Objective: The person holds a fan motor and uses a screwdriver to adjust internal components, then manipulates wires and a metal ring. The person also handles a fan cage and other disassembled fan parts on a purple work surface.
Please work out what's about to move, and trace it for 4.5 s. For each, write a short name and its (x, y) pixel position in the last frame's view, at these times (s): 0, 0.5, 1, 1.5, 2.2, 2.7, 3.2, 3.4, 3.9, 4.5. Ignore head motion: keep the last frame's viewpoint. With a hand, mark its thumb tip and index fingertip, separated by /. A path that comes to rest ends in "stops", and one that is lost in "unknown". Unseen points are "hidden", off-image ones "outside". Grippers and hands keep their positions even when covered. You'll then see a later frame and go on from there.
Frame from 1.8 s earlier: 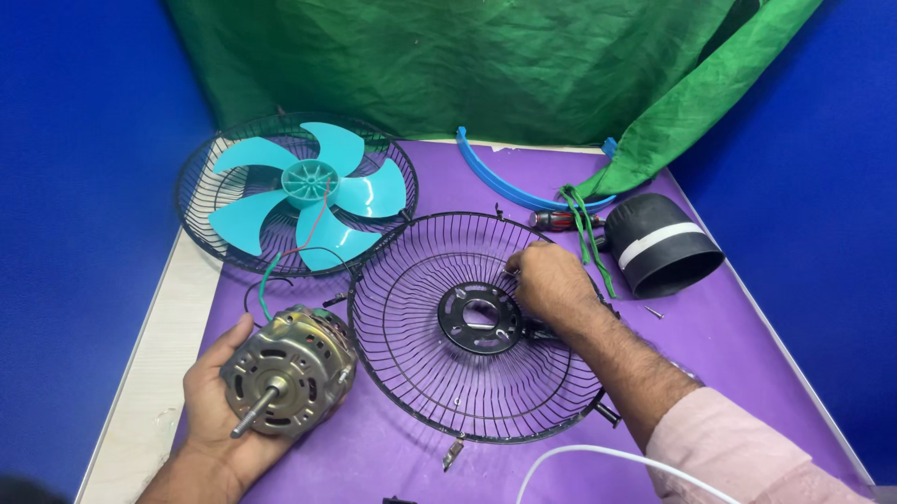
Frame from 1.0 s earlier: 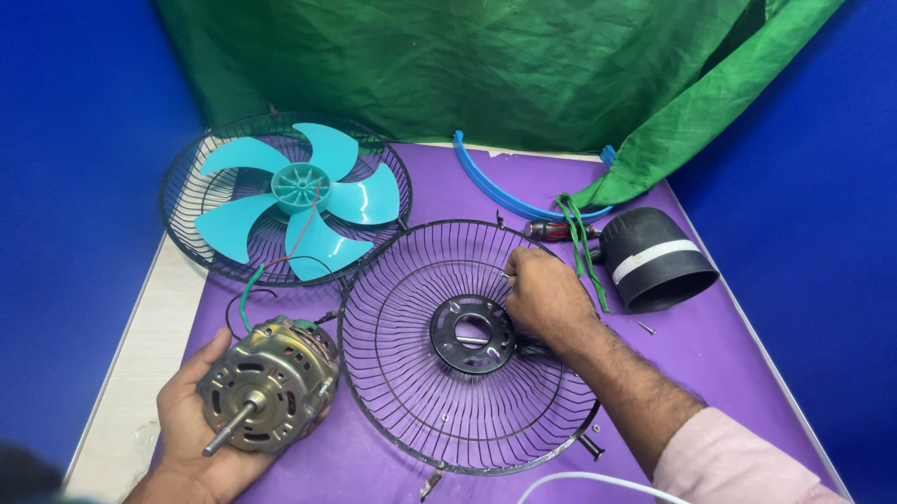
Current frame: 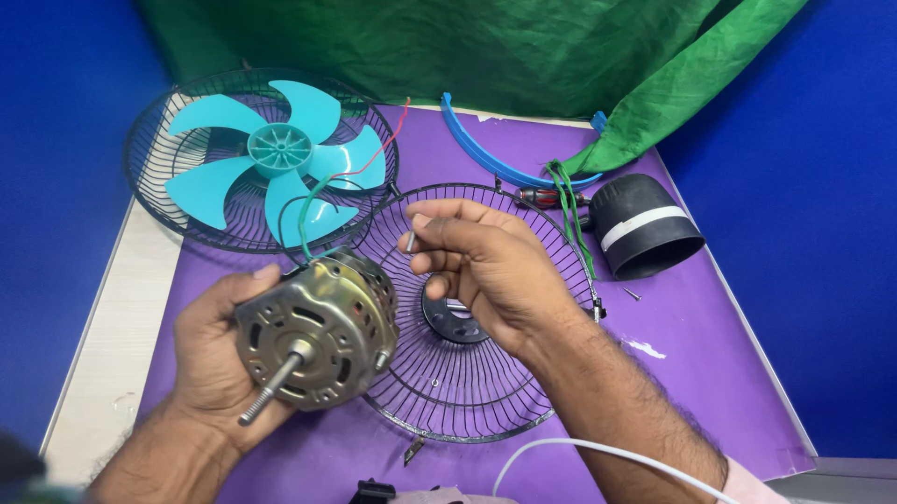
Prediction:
metal fan motor with wires: (317, 332) (350, 345) (352, 326) (357, 310) (374, 334) (359, 331) (375, 319) (370, 308) (390, 303) (354, 294)
long silver screw: (411, 241) (392, 273) (398, 257) (405, 240) hidden hidden hidden hidden hidden hidden
left hand: (263, 269)/(325, 280) (307, 289)/(370, 291) (299, 262)/(371, 268) (278, 200)/(363, 236) (323, 233)/(390, 266) (313, 241)/(370, 265) (343, 256)/(366, 246) (340, 254)/(360, 228) (355, 247)/(365, 212) (328, 258)/(331, 223)
right hand: (427, 229)/(415, 214) (407, 250)/(400, 246) (399, 233)/(400, 262) (424, 241)/(402, 240) (442, 261)/(432, 258) (433, 257)/(398, 260) (440, 278)/(415, 247) (584, 217)/(572, 198) (562, 338)/(574, 334) (673, 303)/(675, 295)

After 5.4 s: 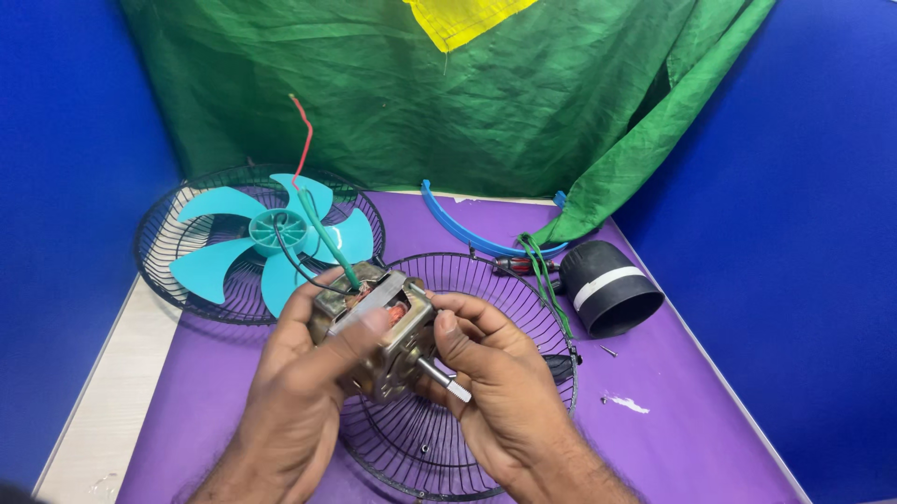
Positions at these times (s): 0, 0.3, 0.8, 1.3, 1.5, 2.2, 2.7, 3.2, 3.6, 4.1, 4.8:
metal fan motor with wires: (374, 330) (383, 323) (395, 343) (384, 368) (382, 367) (370, 354) (374, 360) (370, 360) (371, 372) (356, 364) (364, 382)
small metal nut: hidden hidden hidden hidden hidden (428, 337) (437, 354) (427, 359) (411, 367) (401, 342) (391, 346)
left hand: (374, 317)/(353, 272) (417, 371)/(366, 274) (436, 401)/(393, 297) (418, 409)/(369, 318) (418, 409)/(370, 324) (411, 405)/(342, 285) (415, 402)/(322, 300) (398, 394)/(343, 308) (389, 399)/(347, 327) (376, 389)/(330, 319) (397, 417)/(349, 333)
right hand: (443, 314)/(429, 302) (453, 314)/(442, 302) (441, 335)/(434, 313) (414, 364)/(408, 342) (414, 365)/(410, 344) (425, 356)/(423, 328) (429, 368)/(433, 347) (420, 377)/(428, 356) (405, 383)/(414, 365) (408, 359)/(399, 338) (404, 355)/(397, 354)

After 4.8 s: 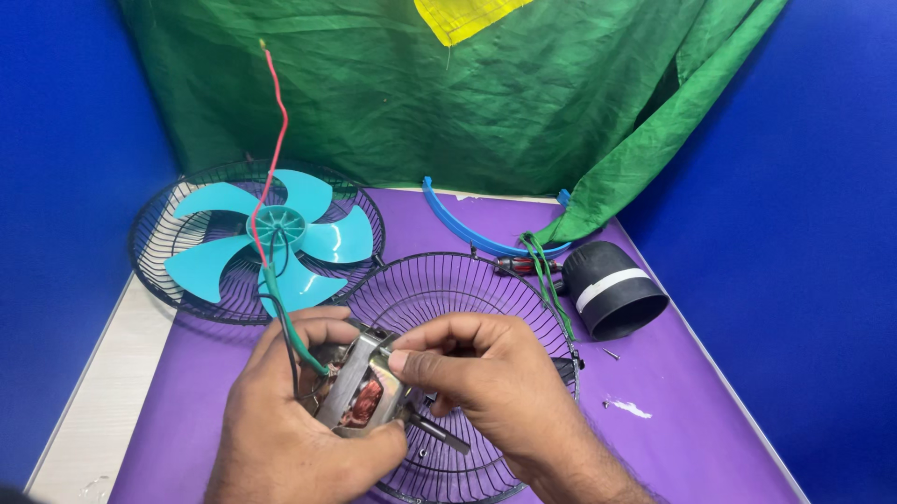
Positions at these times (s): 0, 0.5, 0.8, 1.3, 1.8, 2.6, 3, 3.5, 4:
metal fan motor with wires: (362, 386) (362, 390) (365, 398) (389, 420) (400, 427) (396, 436) (391, 432) (388, 429) (383, 423)
small metal nut: (390, 350) (398, 359) (404, 373) hidden hidden hidden hidden hidden hidden
left hand: (395, 422)/(347, 336) (388, 430)/(349, 342) (386, 440)/(358, 355) (400, 458)/(383, 377) (418, 469)/(397, 372) (410, 482)/(396, 382) (412, 479)/(390, 379) (407, 479)/(389, 377) (413, 468)/(385, 372)
right hand: (403, 359)/(396, 358) (410, 369)/(402, 368) (417, 382)/(415, 378) (437, 405)/(434, 396) (449, 424)/(439, 408) (450, 432)/(436, 417) (439, 423)/(431, 412) (436, 419)/(436, 414) (436, 407)/(438, 406)

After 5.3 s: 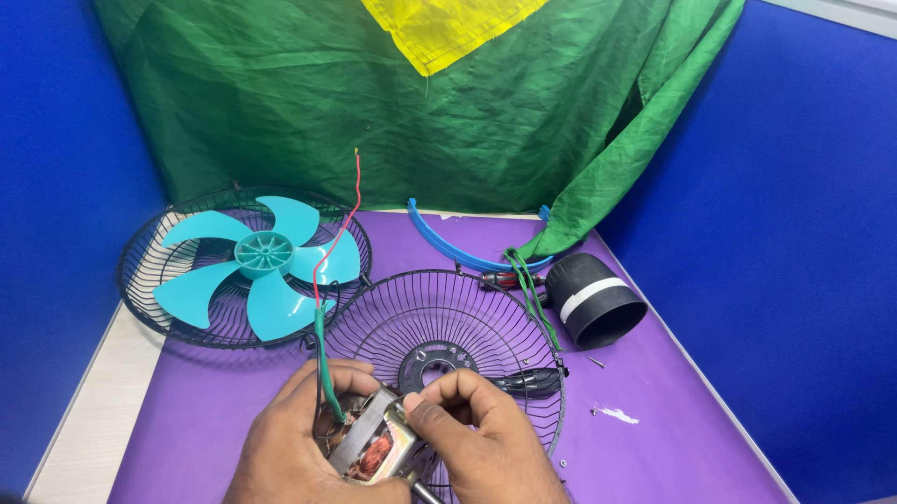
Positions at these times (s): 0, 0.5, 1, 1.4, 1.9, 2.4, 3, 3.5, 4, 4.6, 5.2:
metal fan motor with wires: (369, 440) (371, 447) (371, 450) (374, 453) (373, 453) (374, 456) (374, 457) (375, 457) (371, 455) (368, 450) (363, 447)
left hand: (393, 479)/(365, 391) (403, 491)/(371, 402) (403, 495)/(371, 406) (405, 495)/(373, 406) (410, 497)/(376, 402) (403, 498)/(375, 400) (405, 496)/(375, 405) (405, 496)/(375, 407) (404, 495)/(372, 406) (399, 488)/(367, 405) (399, 487)/(363, 402)
right hand: (415, 405)/(420, 412) (414, 418)/(426, 414) (410, 424)/(416, 428) (419, 438)/(418, 434) (408, 430)/(421, 440) (415, 443)/(420, 445) (409, 440)/(418, 449) (409, 440)/(412, 447) (409, 431)/(418, 443) (411, 421)/(413, 430) (410, 428)/(412, 426)

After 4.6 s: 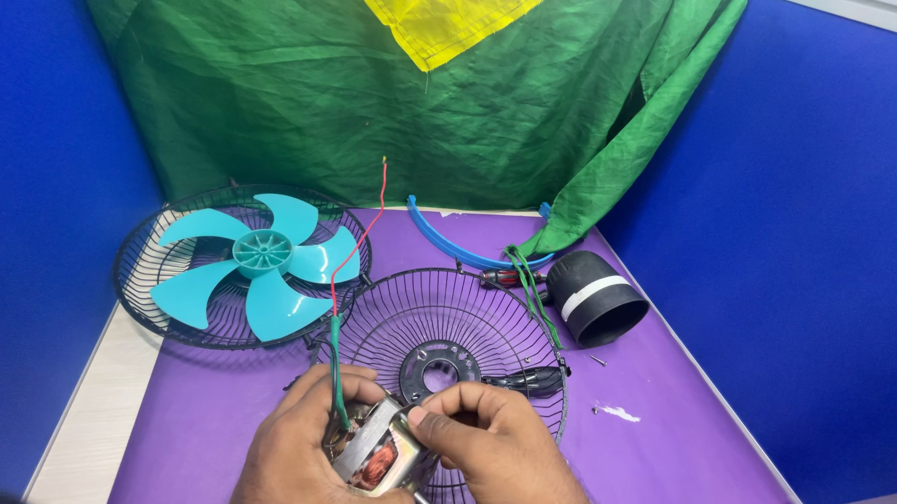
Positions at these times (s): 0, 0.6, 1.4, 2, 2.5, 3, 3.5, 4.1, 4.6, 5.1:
metal fan motor with wires: (373, 448) (368, 445) (373, 451) (378, 451) (375, 448) (372, 449) (375, 451) (387, 458) (449, 470) (495, 479)
left hand: (404, 485)/(370, 403) (404, 485)/(367, 400) (405, 486)/(372, 397) (409, 489)/(383, 401) (413, 479)/(374, 398) (419, 482)/(372, 397) (414, 480)/(373, 399) (413, 469)/(382, 402) (452, 474)/(432, 424) outside/(481, 425)
right hand: (416, 418)/(417, 427) (415, 426)/(417, 423) (418, 439)/(421, 435) (426, 443)/(424, 439) (422, 433)/(421, 432) (419, 432)/(416, 422) (416, 428)/(423, 421) (431, 437)/(429, 422) (496, 455)/(493, 456) (540, 453)/(535, 460)

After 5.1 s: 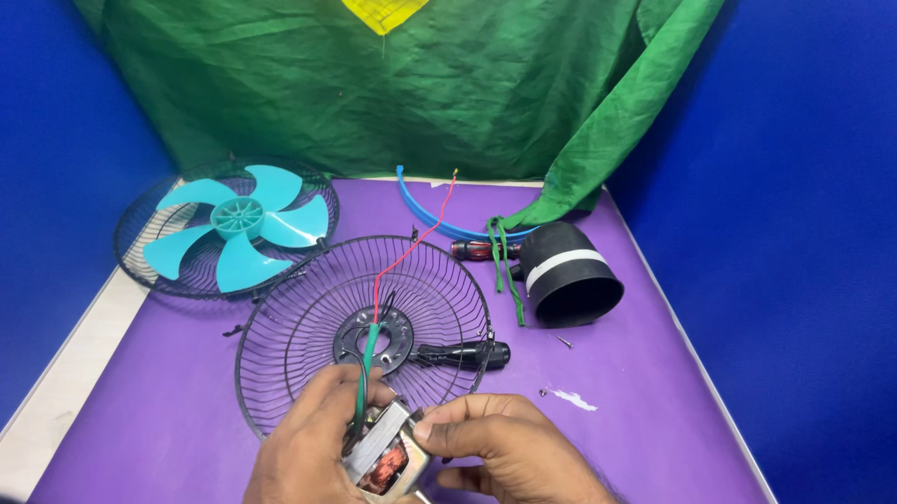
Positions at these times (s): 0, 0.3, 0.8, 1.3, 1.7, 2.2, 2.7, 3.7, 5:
metal fan motor with wires: (383, 449) (371, 455) (351, 425) (340, 398) (345, 399) (342, 396) (348, 398) (349, 398) (341, 401)
left hand: (423, 485)/(384, 396) (408, 473)/(373, 398) (375, 461)/(344, 369) (352, 430)/(327, 350) (371, 430)/(334, 349) (366, 427)/(330, 344) (368, 433)/(337, 348) (368, 428)/(332, 346) (361, 428)/(329, 348)
right hand: (430, 426)/(429, 433) (415, 435)/(411, 437) (400, 390)/(400, 385) (391, 371)/(366, 348) (391, 370)/(366, 352) (393, 356)/(366, 341) (410, 356)/(382, 346) (414, 354)/(385, 351) (390, 361)/(373, 350)

